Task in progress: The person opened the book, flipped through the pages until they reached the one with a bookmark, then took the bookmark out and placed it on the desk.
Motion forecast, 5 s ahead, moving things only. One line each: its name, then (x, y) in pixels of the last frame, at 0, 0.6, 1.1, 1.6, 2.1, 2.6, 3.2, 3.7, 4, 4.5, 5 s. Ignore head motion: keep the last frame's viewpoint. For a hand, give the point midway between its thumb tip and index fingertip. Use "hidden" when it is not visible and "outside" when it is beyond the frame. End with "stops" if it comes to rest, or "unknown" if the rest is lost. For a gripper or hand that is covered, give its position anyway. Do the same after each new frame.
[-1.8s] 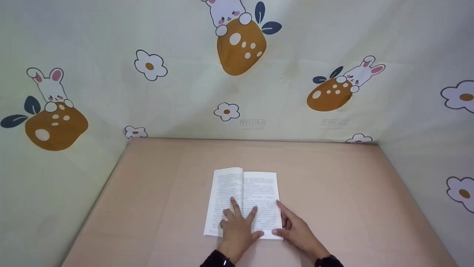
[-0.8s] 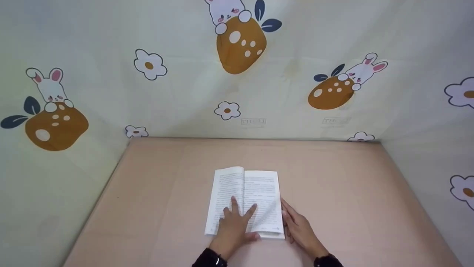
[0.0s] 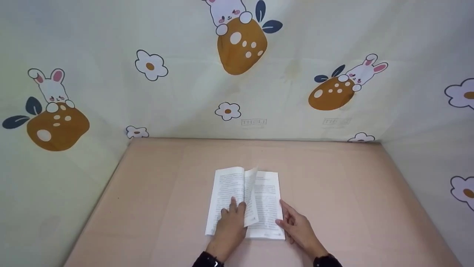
left hand: (243, 214) (234, 219) (221, 222) (217, 216) (232, 215) (249, 216) (261, 228) (259, 225) (252, 217) (230, 214) (223, 224)

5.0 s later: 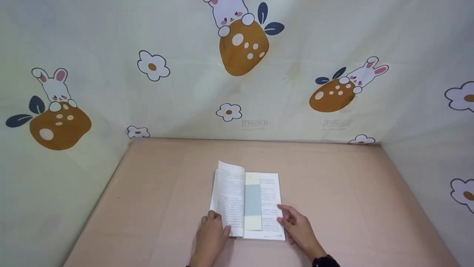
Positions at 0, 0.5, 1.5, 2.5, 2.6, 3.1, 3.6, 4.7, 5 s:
blue and cream bookmark: (253, 202) (253, 202) (253, 202) (253, 201) (253, 202) (253, 201) (266, 207) (310, 217) (310, 217)
left hand: (223, 225) (218, 222) (243, 216) stops
right hand: (274, 213) (275, 214) (274, 213) (257, 216) (255, 217) (254, 220) (269, 227) (322, 241) (322, 241)

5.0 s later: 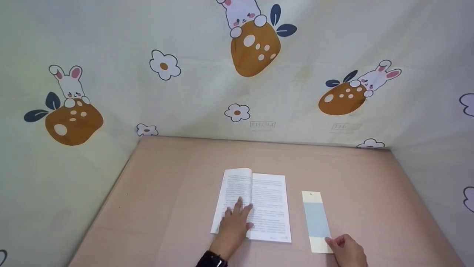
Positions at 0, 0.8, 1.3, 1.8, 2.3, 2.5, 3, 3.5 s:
paperback book: (251, 205) (251, 206) (251, 205) (252, 205) (257, 203) (264, 205) stops
left hand: (250, 217) (250, 218) (250, 217) (241, 209) (233, 199) (247, 202) (276, 223) (277, 232)
right hand: (328, 245) (275, 226) (268, 223) (268, 223) (270, 217) (272, 215) (278, 212) (282, 212)

